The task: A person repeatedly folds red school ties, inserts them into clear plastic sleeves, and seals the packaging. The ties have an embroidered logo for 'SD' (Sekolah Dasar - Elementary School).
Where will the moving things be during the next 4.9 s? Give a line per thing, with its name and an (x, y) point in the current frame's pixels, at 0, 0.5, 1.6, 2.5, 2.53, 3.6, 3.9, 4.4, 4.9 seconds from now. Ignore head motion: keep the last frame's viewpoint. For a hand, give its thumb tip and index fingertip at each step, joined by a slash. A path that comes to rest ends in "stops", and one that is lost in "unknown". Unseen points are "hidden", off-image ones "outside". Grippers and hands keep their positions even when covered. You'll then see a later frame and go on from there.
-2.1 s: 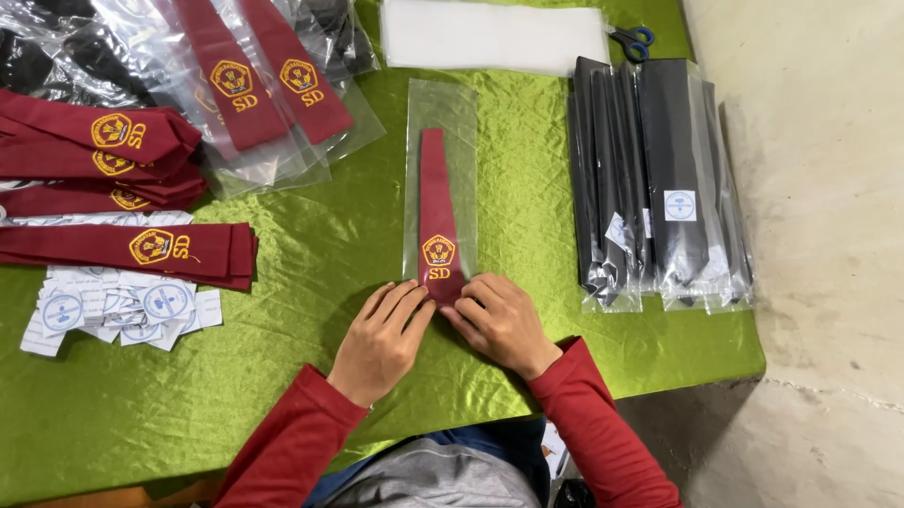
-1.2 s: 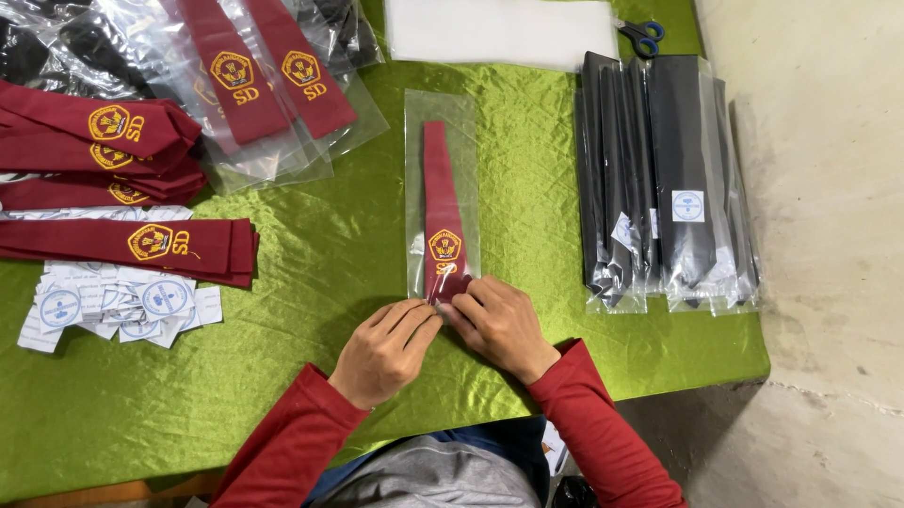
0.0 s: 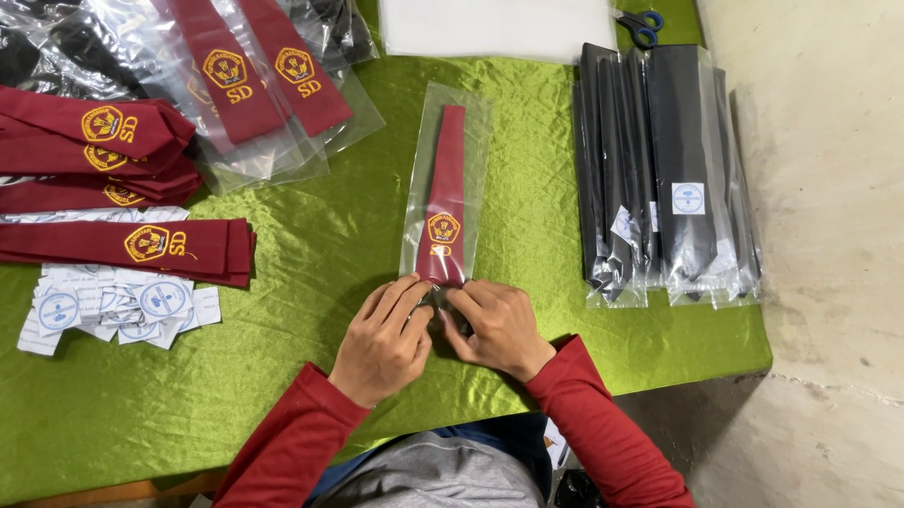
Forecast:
left hand: (421, 318)/(429, 312) (421, 315)/(425, 309) (445, 340)/(439, 331) (447, 339)/(410, 293) (446, 338)/(411, 295) (431, 327)/(427, 306) (427, 331)/(435, 298) (438, 341)/(440, 284) (458, 341)/(437, 281)
right hand: (446, 313)/(450, 306) (457, 299)/(460, 300) (440, 309)/(448, 303) (438, 312)/(446, 304) (438, 312)/(446, 304) (440, 311)/(455, 309) (444, 316)/(455, 322) (438, 335)/(451, 322) (461, 287)/(463, 280)

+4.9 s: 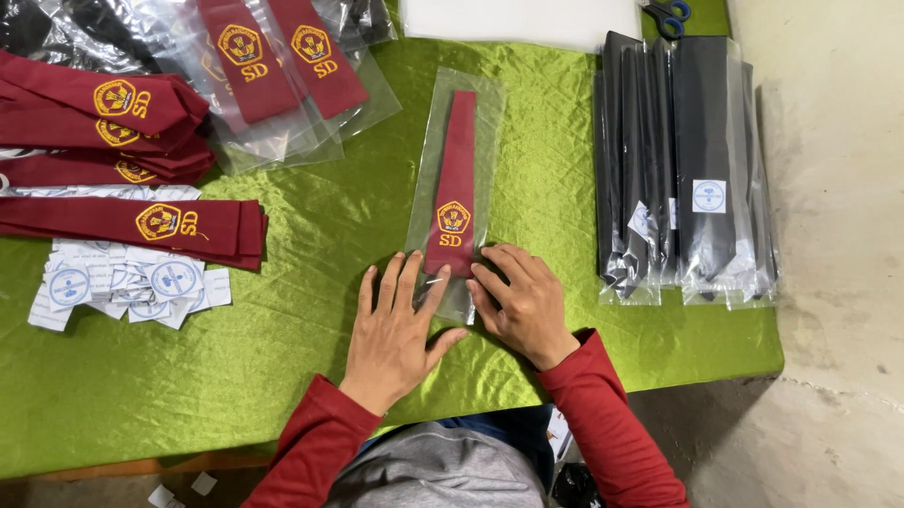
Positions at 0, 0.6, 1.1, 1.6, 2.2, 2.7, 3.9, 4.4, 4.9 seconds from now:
left hand: (466, 332)/(447, 270) (462, 326)/(440, 275) (457, 333)/(459, 305) (448, 337)/(444, 321) (437, 298)/(434, 296) (448, 296)/(432, 296) (442, 327)/(451, 318) (438, 329)/(451, 321) (449, 327)/(449, 309)
right hand: (471, 277)/(473, 270) (474, 279)/(475, 268) (475, 281)/(477, 268) (474, 281)/(476, 268) (452, 300)/(452, 290) (454, 300)/(452, 293) (461, 293)/(459, 282) (461, 294)/(461, 289) (458, 297)/(461, 292)

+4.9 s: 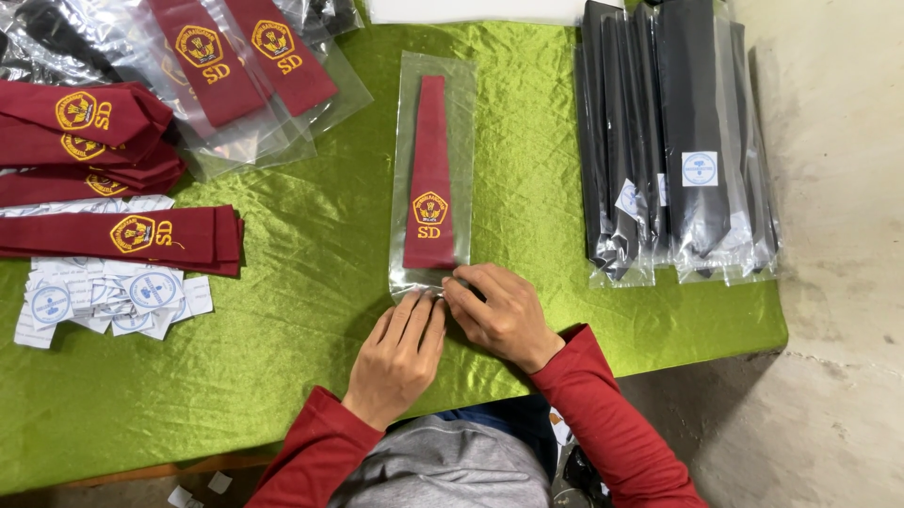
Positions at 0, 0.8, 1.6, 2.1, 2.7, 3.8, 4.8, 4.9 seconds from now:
red tie in clear plastic sleeve: (431, 175) (444, 186) (444, 182) (443, 179) (443, 182) (430, 211) (422, 202) (423, 204)
left hand: (440, 321)/(439, 303) (453, 322)/(432, 287) (466, 320)/(430, 268) (476, 324)/(433, 296) (443, 332)/(438, 322) (419, 330)/(430, 318) (383, 318)/(390, 314) (386, 323)/(390, 314)
right hand: (446, 291)/(449, 285) (447, 290)/(454, 258) (456, 271)/(460, 251) (457, 270)/(461, 252) (460, 272)/(464, 252) (492, 160)/(477, 127) (475, 116)/(464, 89) (478, 114)/(471, 86)

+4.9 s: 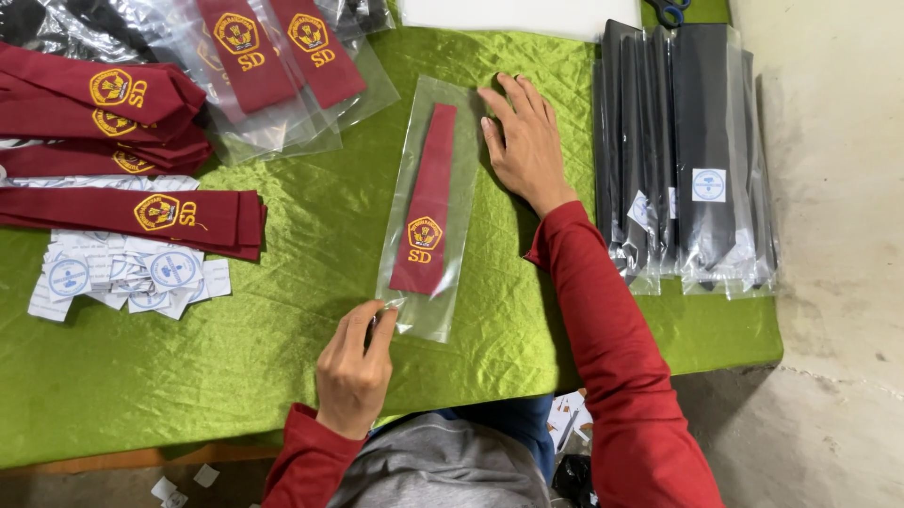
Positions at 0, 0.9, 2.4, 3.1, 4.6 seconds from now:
left hand: (386, 319)/(390, 310) (373, 322)/(377, 316) (441, 354)/(429, 295) stops
right hand: (487, 120)/(482, 92) (455, 85)/(439, 75) (397, 176)/(389, 126) (404, 219)/(386, 180) (441, 191)/(429, 142)

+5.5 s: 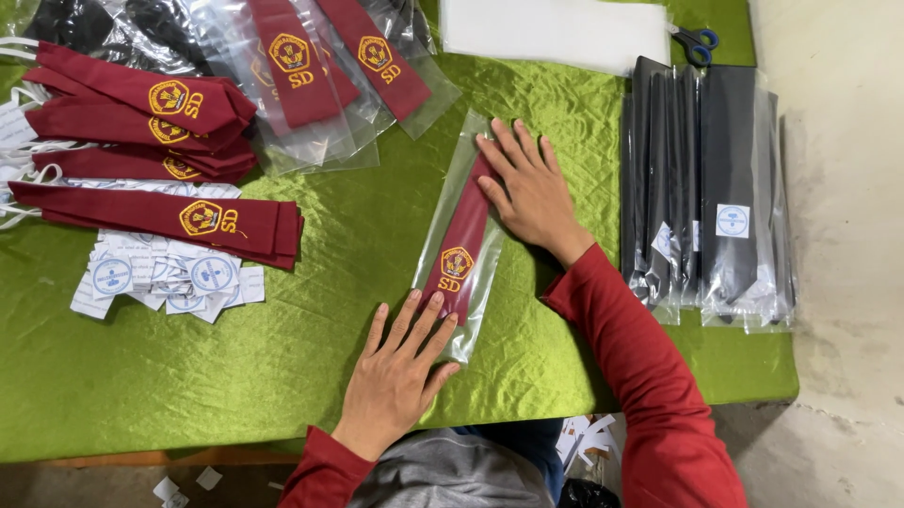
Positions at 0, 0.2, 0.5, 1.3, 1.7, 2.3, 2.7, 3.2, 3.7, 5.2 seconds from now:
red tie in clear plastic sleeve: (465, 237) (466, 237) (464, 237) (297, 64) (250, 15) outside outside outside outside (258, 3)
red tie in clear plastic sleeve: (360, 34) (360, 34) (360, 34) (360, 34) (360, 34) (360, 34) outside outside outside outside
left hand: (458, 368)/(455, 313) (453, 369)/(452, 318) (445, 321)/(429, 272) (267, 38)/(270, 30) (180, 9)/(178, 11) (320, 54)/(288, 41) (421, 114)/(389, 71) (353, 58)/(299, 14) (299, 86)/(266, 38) (253, 216)/(234, 205)
right hand: (480, 180)/(480, 134) (510, 150)/(521, 110) (550, 128)/(536, 115) (572, 112)/(557, 106) (562, 110)/(548, 105) (557, 114)/(543, 109) (555, 115)/(542, 109) (552, 112)/(539, 107) (554, 111)/(541, 108) (548, 118)/(535, 115)

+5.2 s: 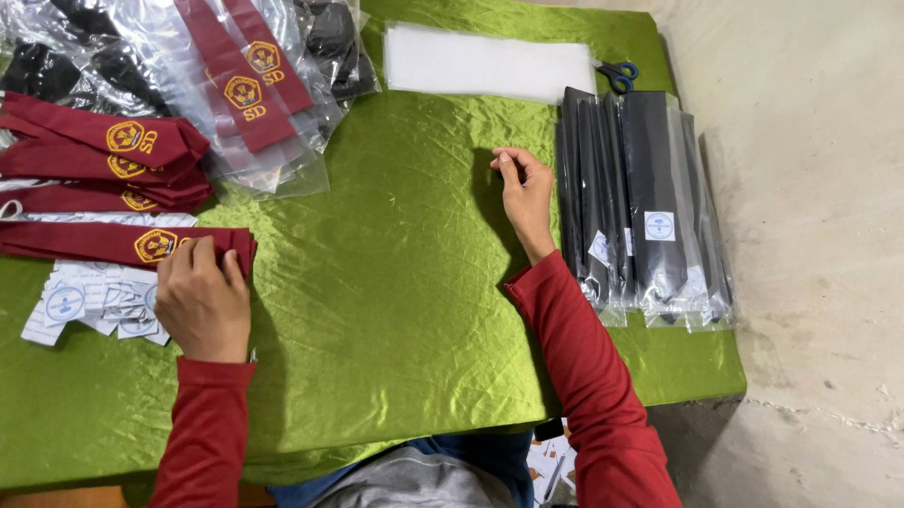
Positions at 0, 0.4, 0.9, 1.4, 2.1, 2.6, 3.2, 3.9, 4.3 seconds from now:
red tie with white elastic loop: (123, 244) (126, 247) (387, 181) (433, 180) (429, 179) (427, 175) (426, 175) (427, 180) (427, 186)
left hand: (228, 256)/(210, 247) (207, 255)/(206, 257) (432, 179)/(439, 165) (358, 204)/(365, 193) (359, 216)/(366, 202) (348, 214)/(356, 196) (347, 215)/(356, 197) (350, 199)/(353, 176) (356, 192)/(354, 189)
right hand: (503, 154)/(492, 152) (504, 155)/(492, 153) (452, 177)/(445, 167) (514, 186)/(514, 158) (513, 192)/(510, 187) (517, 186)/(512, 180) (518, 185)/(523, 190) (517, 188)/(523, 190) (508, 179)/(517, 172)

